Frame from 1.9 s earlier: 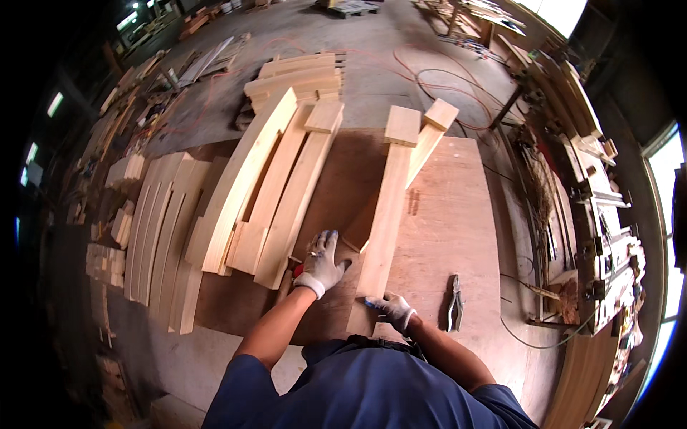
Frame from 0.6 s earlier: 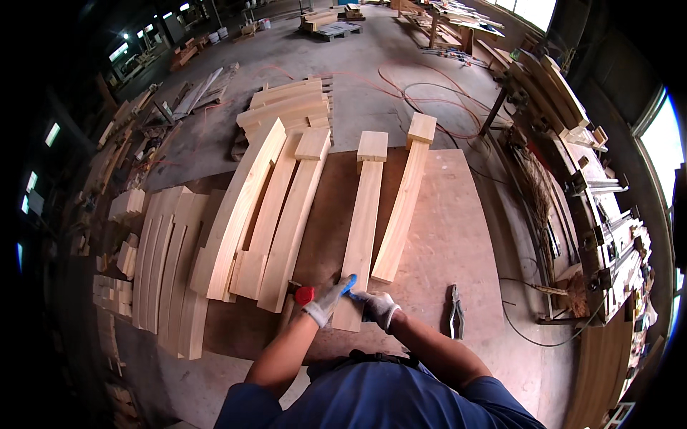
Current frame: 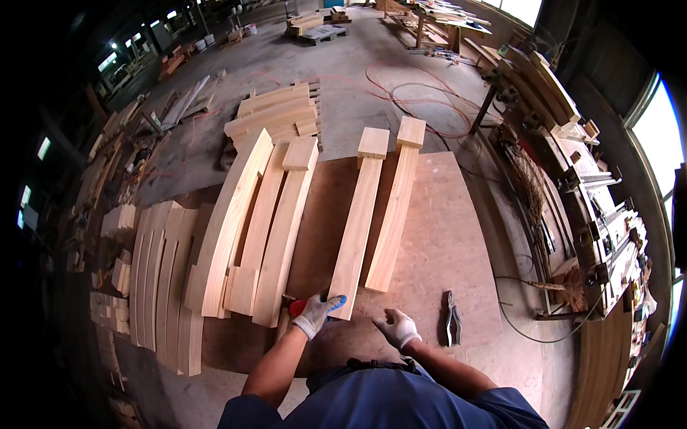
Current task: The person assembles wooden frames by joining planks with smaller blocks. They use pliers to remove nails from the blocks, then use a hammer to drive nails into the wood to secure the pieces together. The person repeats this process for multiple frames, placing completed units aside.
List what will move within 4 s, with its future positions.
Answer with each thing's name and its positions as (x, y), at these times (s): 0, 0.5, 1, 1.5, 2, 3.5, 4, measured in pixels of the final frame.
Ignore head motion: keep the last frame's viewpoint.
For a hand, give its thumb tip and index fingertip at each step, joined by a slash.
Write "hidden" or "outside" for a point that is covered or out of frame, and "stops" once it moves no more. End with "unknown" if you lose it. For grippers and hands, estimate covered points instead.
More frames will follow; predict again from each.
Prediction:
wooden plank with end block: (359, 220) (371, 192) (372, 193) (373, 195) (370, 201) stops
left hand: (342, 298)/(341, 290) (354, 263)/(339, 257) (365, 270)/(348, 244) (363, 274)/(351, 244) (360, 287)/(345, 258) (297, 289)/(273, 268) (282, 274)/(270, 257)
right hand: (375, 321)/(386, 313) (390, 340)/(400, 318) (391, 340)/(401, 317) (392, 342)/(401, 316) stops

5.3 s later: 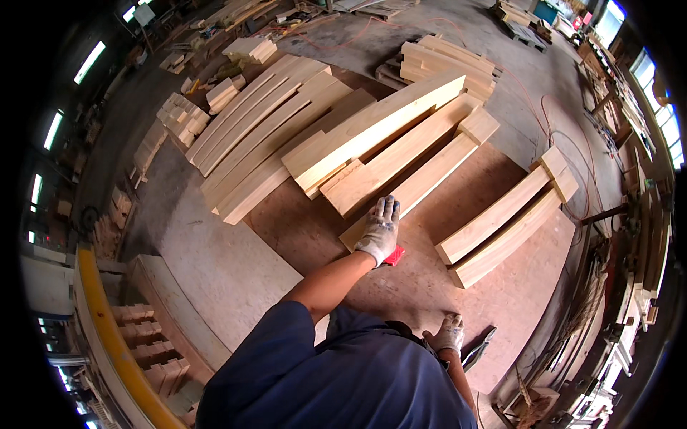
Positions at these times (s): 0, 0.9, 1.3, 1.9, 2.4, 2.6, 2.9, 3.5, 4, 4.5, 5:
left hand: (393, 228)/(394, 202) (391, 237)/(389, 210) (392, 236)/(390, 211) (392, 237)/(389, 210) (392, 238)/(388, 211) (392, 239)/(388, 211) (390, 240)/(386, 210) (389, 241)/(385, 210) (389, 241)/(385, 210) (393, 230)/(390, 199) (398, 221)/(387, 186)

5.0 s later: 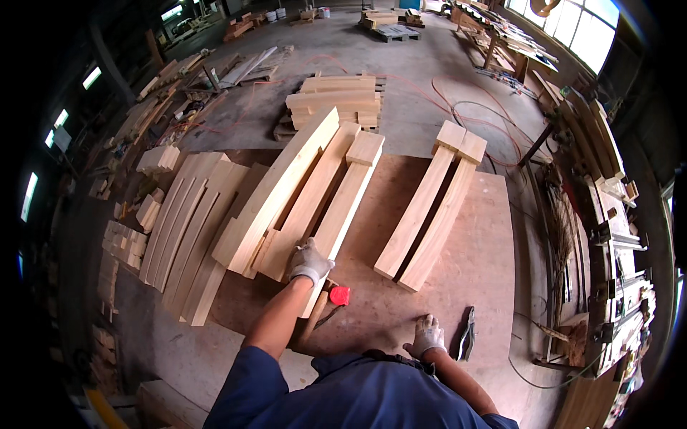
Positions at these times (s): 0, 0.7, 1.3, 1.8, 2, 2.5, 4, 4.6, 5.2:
wooden plank with end block: (338, 217) (345, 288) (341, 291) (328, 318) (332, 336) (357, 347) (356, 333) (360, 325) (356, 323)
wooden-handled hammer: (315, 315) (315, 315) (315, 315) (315, 315) (315, 315) (315, 315) (315, 315) (315, 315) (320, 283)
left hand: (330, 264)/(308, 239) (321, 353)/(299, 324) (353, 299)/(331, 271) (333, 334)/(322, 307) (339, 352)/(332, 319) (361, 361)/(364, 332) (351, 352)/(361, 323) (364, 341)/(372, 304) (318, 288)/(320, 268)
right hand: (405, 346)/(423, 318) (405, 346)/(422, 320) (405, 345)/(422, 320) (404, 347)/(420, 321) (408, 336)/(420, 317) (462, 324)/(462, 329) (433, 351)/(443, 347) (438, 355)/(452, 347) (415, 367)/(430, 357)

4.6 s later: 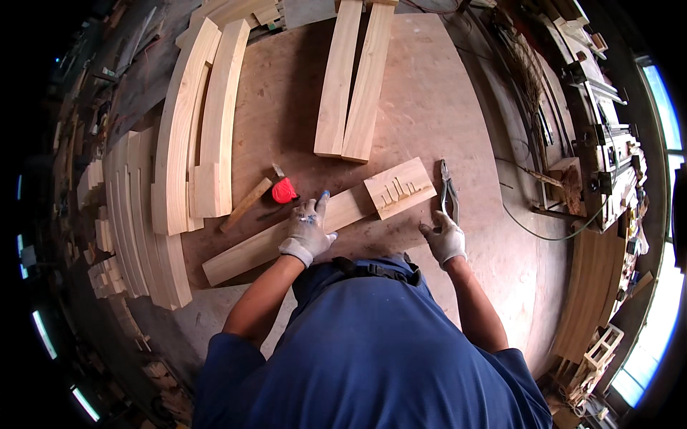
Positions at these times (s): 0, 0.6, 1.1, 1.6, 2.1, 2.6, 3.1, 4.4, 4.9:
wooden-handled hammer: (249, 202) (249, 198) (235, 199) (416, 228) (442, 220) (394, 228) (385, 234) (409, 222) (392, 234)
left hand: (334, 237)/(324, 193) (266, 200)/(259, 179) (266, 191)/(253, 173) (385, 223)/(374, 180) (357, 222)/(348, 178) (363, 222)/(355, 178) (364, 221)/(357, 179) (364, 216)/(355, 173) (364, 217)/(355, 173)
right hand: (421, 227)/(436, 213) (401, 248)/(415, 231) (376, 272)/(389, 258) (394, 241)/(401, 237) (417, 220)/(422, 229) (398, 222)/(408, 230) (396, 233)/(405, 243) (416, 207)/(418, 225) (403, 222)/(405, 241)

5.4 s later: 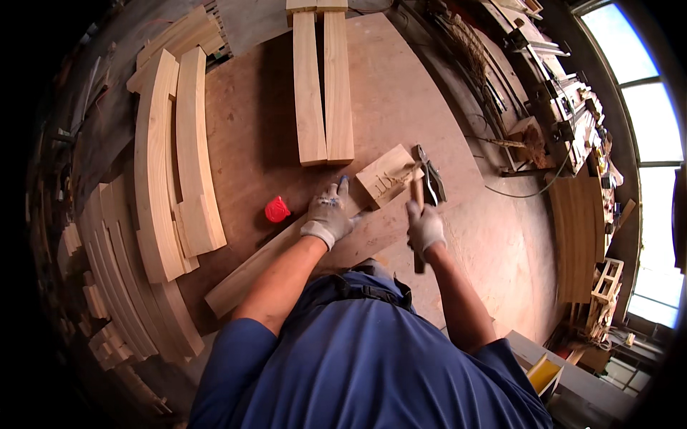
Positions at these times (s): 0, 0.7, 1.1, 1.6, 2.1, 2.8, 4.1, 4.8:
wooden-handled hammer: (418, 206) (410, 203) (416, 223) (412, 210) (408, 211) (412, 218) (427, 240) (417, 243)
right hand: (409, 201)/(412, 219) (398, 203)/(408, 218) (406, 220)/(415, 227) (402, 206)/(409, 223) (397, 211)/(407, 223) (403, 217)/(410, 231) (418, 234)/(418, 250) (408, 238)/(411, 250)

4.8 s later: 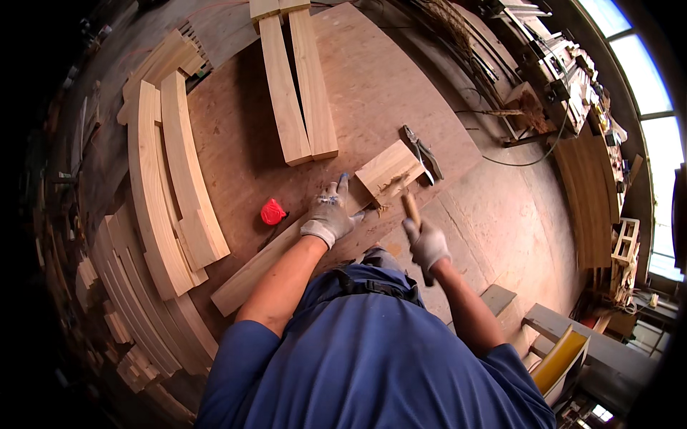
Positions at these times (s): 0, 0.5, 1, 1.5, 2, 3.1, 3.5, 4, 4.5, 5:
wooden plank with end block: (315, 225) (315, 223) (316, 223) (314, 224) (314, 224) (323, 214) (323, 214) (318, 221) stops
wooden-handled hammer: (416, 225) (408, 226) (412, 210) (395, 225) (416, 209) (436, 242) (433, 239) (402, 214) (398, 222) (419, 179)
right hand: (406, 221)/(412, 233) (398, 224)/(408, 233) (402, 211)/(409, 221) (389, 231)/(399, 236) (407, 208)/(410, 224) (430, 242)/(429, 255) (427, 239)/(425, 252) (393, 215)/(397, 224) (386, 223)/(389, 236) (408, 181)/(411, 185)

